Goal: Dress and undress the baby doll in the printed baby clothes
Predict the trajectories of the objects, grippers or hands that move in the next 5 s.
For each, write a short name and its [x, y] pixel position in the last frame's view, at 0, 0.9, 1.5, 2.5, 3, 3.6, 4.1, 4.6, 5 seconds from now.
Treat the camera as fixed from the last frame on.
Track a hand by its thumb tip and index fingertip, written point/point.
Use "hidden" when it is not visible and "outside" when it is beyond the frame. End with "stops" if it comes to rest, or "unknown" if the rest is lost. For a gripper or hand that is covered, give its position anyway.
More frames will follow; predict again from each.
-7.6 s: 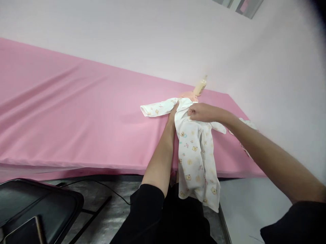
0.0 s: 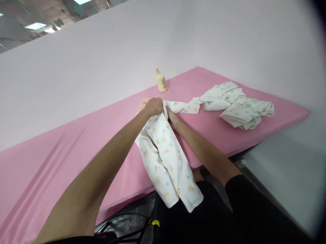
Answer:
printed baby shirt: [171, 107] [156, 111] [149, 117] [150, 116] [150, 122] [155, 124] [156, 125] [152, 124] [153, 126]
printed baby pants: [165, 157] [171, 161] [168, 162] [161, 180] stops
left hand: [161, 109]/[161, 108] [161, 126]/[160, 120] [169, 206]/[169, 193] [134, 136]/[132, 129] [138, 142]/[141, 141] [139, 145]/[142, 142] [138, 161]/[142, 162] [144, 147]/[148, 149] [150, 151]/[150, 154]

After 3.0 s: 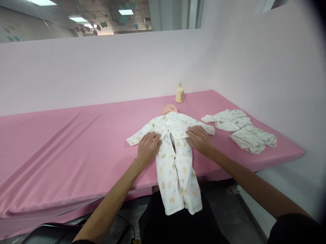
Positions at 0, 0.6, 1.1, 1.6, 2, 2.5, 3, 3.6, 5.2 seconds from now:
printed baby shirt: [172, 124] [172, 127] [172, 128] [170, 127] [171, 128] [174, 132] [176, 134] [177, 129] [175, 131]
left hand: [158, 138]/[160, 138] [155, 141]/[156, 140] [151, 156]/[153, 158] [164, 143]/[167, 146] [169, 148]/[167, 151] [161, 119]/[165, 119] [163, 121]/[167, 123] [166, 119]/[167, 119] [163, 117]/[165, 118]
right hand: [188, 134]/[186, 138] [190, 138]/[193, 144] [196, 145]/[197, 148] [177, 139]/[179, 145] [176, 146]/[179, 149] [166, 117]/[170, 116] [166, 118]/[166, 117] [169, 115]/[172, 116] [167, 119]/[175, 117]

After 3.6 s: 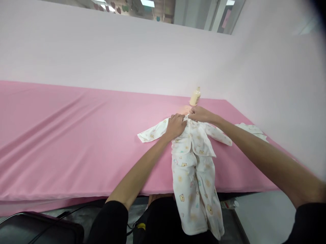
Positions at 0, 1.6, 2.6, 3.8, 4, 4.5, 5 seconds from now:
left hand: [185, 121]/[185, 120] [182, 117]/[183, 119] [179, 120]/[180, 123] [185, 119]/[182, 123] [185, 121]/[181, 124] [183, 125]/[187, 124] [181, 127]/[183, 128]
right hand: [190, 118]/[194, 119] [188, 121]/[198, 121] [194, 125]/[193, 125] [200, 120]/[205, 120] [194, 124]/[202, 125] [191, 131]/[191, 131] [192, 131]/[188, 130]

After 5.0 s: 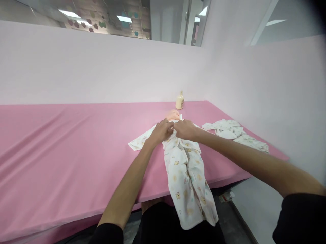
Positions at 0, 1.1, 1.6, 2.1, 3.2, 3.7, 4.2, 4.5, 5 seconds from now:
printed baby shirt: [178, 141] [180, 138] [195, 131] [159, 133] [154, 136] [154, 142] [153, 142] [151, 145] [152, 146]
left hand: [170, 130]/[171, 132] [179, 131]/[181, 133] [144, 132]/[141, 137] [158, 122]/[156, 125] [149, 129]/[145, 130] [155, 128]/[150, 133] [151, 129]/[149, 129] [145, 134]/[143, 138] [144, 134]/[142, 138]
right hand: [179, 132]/[176, 132] [184, 131]/[188, 133] [216, 126]/[219, 128] [173, 124]/[171, 122] [164, 129]/[162, 124] [161, 133]/[156, 131] [161, 134]/[153, 130] [164, 131]/[156, 128] [165, 130]/[159, 126]

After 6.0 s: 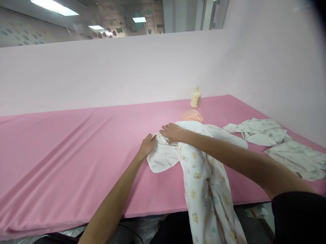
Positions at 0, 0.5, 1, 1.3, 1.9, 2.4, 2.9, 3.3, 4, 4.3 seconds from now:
baby doll: [193, 116] [197, 114] [195, 115] [194, 115] [201, 114] [201, 113] [202, 113] [200, 114] [198, 114] [197, 114]
printed baby shirt: [165, 152] [166, 152] [168, 155] [169, 160] [222, 139] [222, 138] [221, 138] [221, 137] [222, 141] [222, 140]
left hand: [155, 136]/[154, 141] [153, 143]/[152, 147] [170, 142]/[169, 142] [174, 151]/[175, 153] [197, 129]/[198, 128] [206, 128]/[208, 130] [210, 130]/[209, 129] [208, 129]/[208, 127] [211, 134]/[212, 133] [211, 134]/[213, 131]
right hand: [167, 140]/[163, 133] [170, 128]/[167, 126] [161, 130]/[160, 125] [161, 134]/[159, 130] [243, 131]/[242, 135] [233, 137]/[236, 140] [233, 137]/[232, 136] [254, 128]/[253, 123] [236, 133]/[241, 133] [248, 132]/[243, 129]

